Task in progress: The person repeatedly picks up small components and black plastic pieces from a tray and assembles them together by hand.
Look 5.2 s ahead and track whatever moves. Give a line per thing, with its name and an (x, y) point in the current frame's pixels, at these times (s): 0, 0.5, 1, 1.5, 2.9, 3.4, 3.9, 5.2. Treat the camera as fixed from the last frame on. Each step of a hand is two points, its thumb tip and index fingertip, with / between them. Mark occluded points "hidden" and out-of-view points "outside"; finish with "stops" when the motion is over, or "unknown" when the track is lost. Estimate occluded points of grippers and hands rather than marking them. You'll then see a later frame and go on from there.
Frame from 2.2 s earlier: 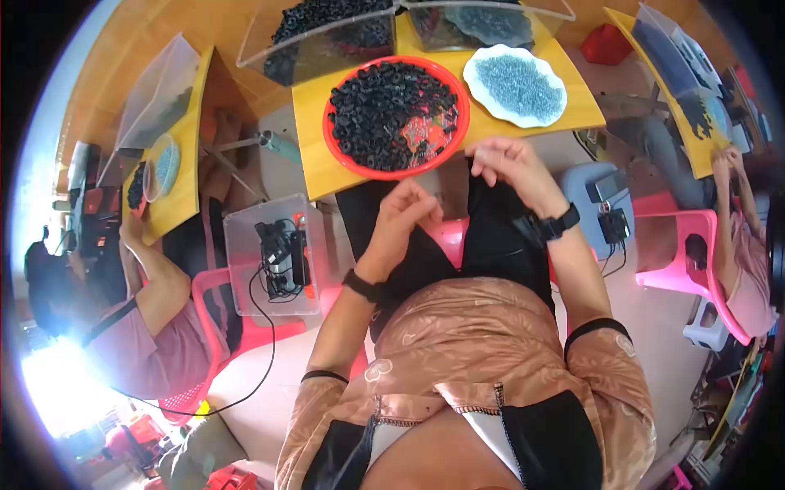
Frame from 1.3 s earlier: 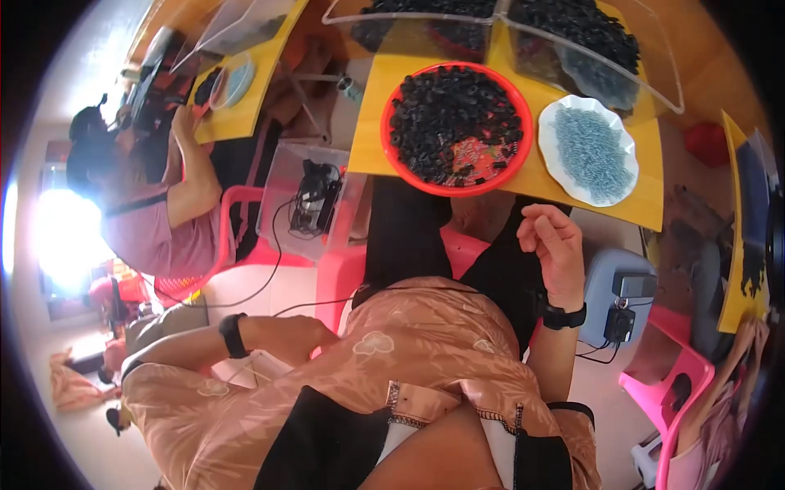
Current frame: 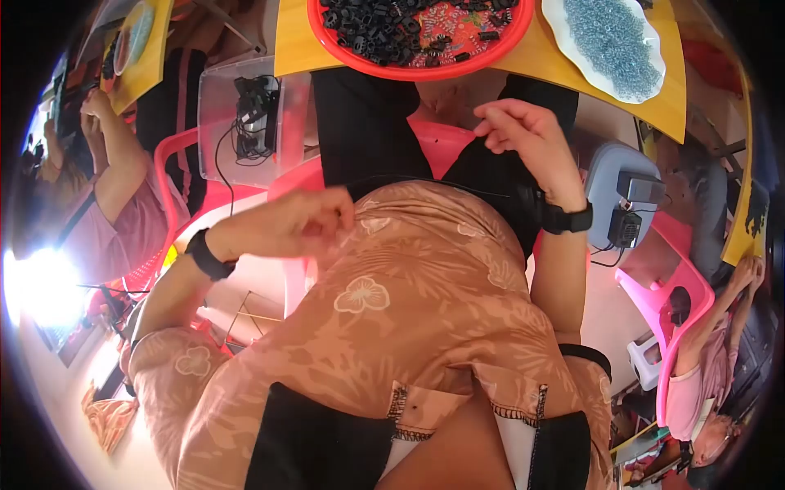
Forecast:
black plastic ring piece: hidden hidden (468, 122) hidden (353, 24) (345, 25) stops
left hand: (328, 247)/(344, 227) (333, 153)/(329, 140) (295, 130)/(293, 125) (198, 80)/(200, 75) (355, 30)/(373, 3) (340, 22)/(365, 13) (331, 22)/(363, 13) (346, 31)/(353, 14)
right hand: (491, 112)/(478, 114) (442, 137)/(435, 132) (466, 103)/(459, 95) (485, 107)/(477, 86) (375, 24)/(372, 18) (377, 39)/(379, 19) (357, 34)/(343, 4) (354, 27)/(350, 5)

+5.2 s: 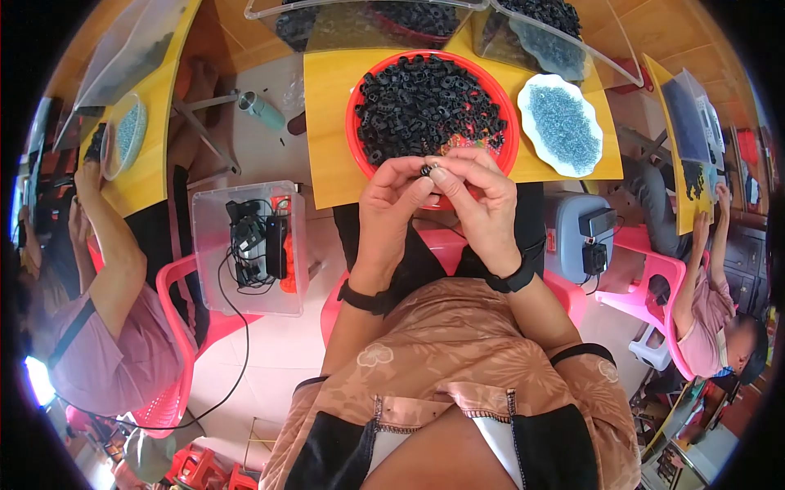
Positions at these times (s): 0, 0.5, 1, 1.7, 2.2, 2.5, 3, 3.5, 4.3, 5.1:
black plastic ring piece: (427, 170) (426, 171) (423, 167) (424, 168) (433, 175) (420, 172) (400, 161) (403, 162) (418, 166) (423, 174)
small black plastic insert: hidden hidden hidden hidden hidden hidden hidden (474, 141) (432, 160) (434, 177)
left hand: (424, 178)/(424, 162) (432, 183)/(425, 162) (430, 182)/(417, 156) (426, 178)/(426, 159) (426, 178)/(427, 171) (410, 170)/(416, 167) (388, 164)/(399, 154) (392, 164)/(402, 154) (408, 168)/(414, 160) (420, 176)/(420, 170)
right hand: (439, 178)/(435, 159) (440, 178)/(437, 161) (440, 174)/(435, 162) (451, 174)/(446, 162) (454, 180)/(449, 168) (445, 204)/(435, 178) (509, 153)/(510, 148) (478, 130)/(482, 126) (447, 160)/(437, 158) (442, 172)/(435, 175)

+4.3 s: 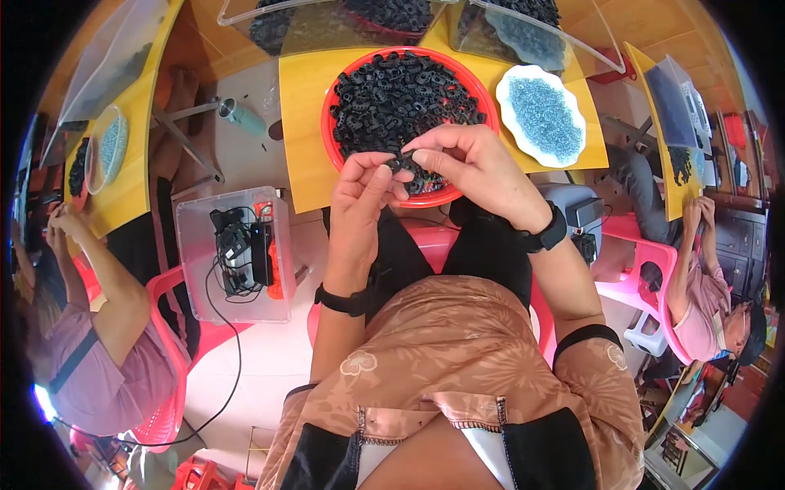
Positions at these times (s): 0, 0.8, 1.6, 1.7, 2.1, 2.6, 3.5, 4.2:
black plastic ring piece: (394, 164) (399, 172) (417, 185) (414, 184) (429, 189) hidden hidden hidden
small black plastic insert: (407, 157) (410, 175) hidden hidden hidden hidden hidden hidden
left hand: (383, 167)/(389, 159) (395, 174)/(396, 168) (412, 186)/(416, 181) (412, 186)/(414, 180) (424, 190)/(428, 182) (417, 186)/(416, 161) (392, 172)/(401, 164) (395, 175)/(400, 167)
right hand: (422, 156)/(412, 155) (418, 169)/(412, 173) (432, 184)/(426, 188) (426, 183)/(424, 189) (448, 188)/(441, 193) (529, 95)/(513, 88) unknown

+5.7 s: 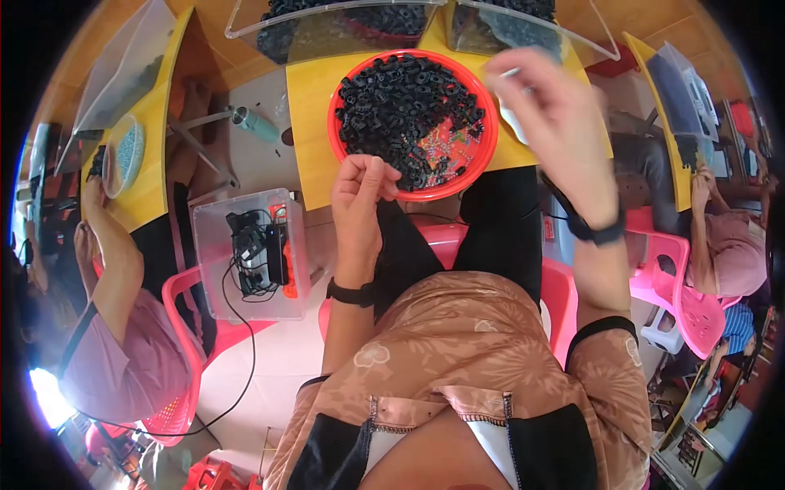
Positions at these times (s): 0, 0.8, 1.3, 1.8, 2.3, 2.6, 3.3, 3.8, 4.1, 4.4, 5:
black plastic ring piece: hidden (421, 95) (403, 167) (394, 164) (398, 165) (399, 166) stops
small metal spring: hidden hidden hidden hidden hidden hidden (440, 140) (413, 159) (411, 162) stops
left hand: (375, 161)/(380, 164) (379, 165)/(383, 164) (399, 166)/(401, 159) (388, 164)/(394, 156) (391, 164)/(400, 156) (392, 166)/(399, 156) (400, 167)/(401, 156) (409, 171)/(407, 158) (404, 170)/(406, 163) stops
right hand: (502, 81)/(503, 72) (427, 102)/(431, 93) (420, 172)/(415, 167) (482, 145)/(483, 138) (462, 136)/(459, 131) (464, 137)/(464, 132) (452, 142)/(450, 122) (425, 161)/(420, 133) (425, 166)/(417, 137) (421, 167)/(410, 139) (419, 167)/(418, 171)

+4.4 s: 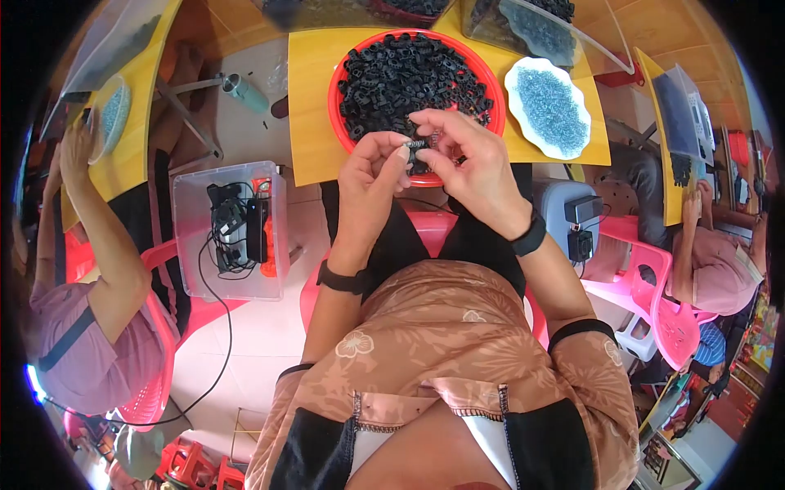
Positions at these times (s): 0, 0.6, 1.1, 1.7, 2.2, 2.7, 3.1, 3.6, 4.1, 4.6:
black plastic ring piece: (410, 148) (412, 148) (413, 147) (421, 152) (435, 184) (400, 146) (401, 145) (412, 149) (415, 153) (429, 167)
small black plastic insert: hidden hidden hidden hidden hidden hidden (452, 114) (421, 146) (421, 145) hidden
left hand: (404, 151)/(406, 144) (408, 151)/(410, 144) (409, 154)/(409, 143) (416, 157)/(418, 144) (429, 180)/(435, 171) (393, 147)/(399, 139) (392, 148)/(398, 139) (404, 153)/(407, 140) (409, 156)/(411, 144) (423, 171)/(424, 167)
right hand: (430, 152)/(423, 121) (428, 151)/(424, 156) (444, 135)/(442, 127) (443, 158)/(439, 135) (446, 187)/(440, 160) (475, 111)/(473, 104) (460, 113)/(463, 107) (437, 149)/(429, 140) (435, 151)/(424, 136) (443, 167)/(437, 144)

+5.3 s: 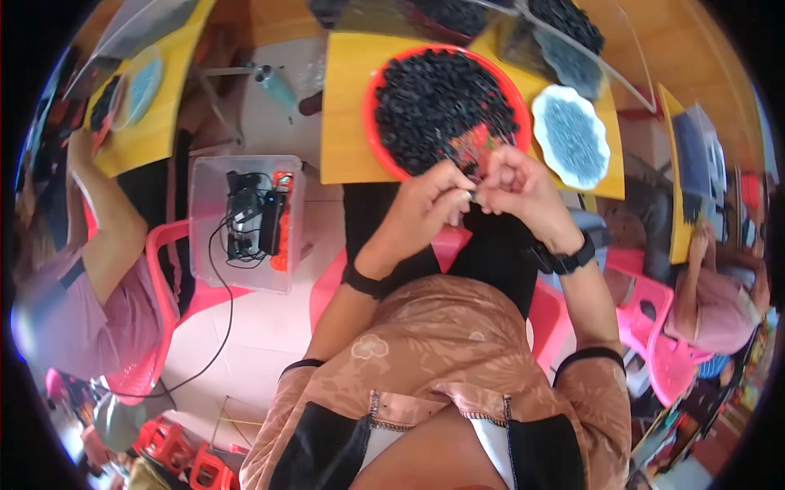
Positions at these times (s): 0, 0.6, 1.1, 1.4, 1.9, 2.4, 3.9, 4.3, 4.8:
black plastic ring piece: hidden hidden hidden hidden hidden hidden (489, 101) (490, 104) (482, 214)
left hand: (463, 194)/(466, 192) (462, 193)/(470, 185) (455, 191)/(460, 184) (465, 190)/(469, 186) (470, 191)/(474, 184) (462, 191)/(465, 184) (460, 182)/(460, 187) (460, 181)/(459, 183) (486, 226)/(480, 211)
right hand: (485, 196)/(493, 175) (485, 194)/(480, 181) (475, 191)/(474, 195) (478, 197)/(476, 200) (495, 189)/(482, 197) (482, 185)/(474, 195) (497, 98)/(500, 91) (500, 102)/(508, 97) (492, 218)/(491, 210)

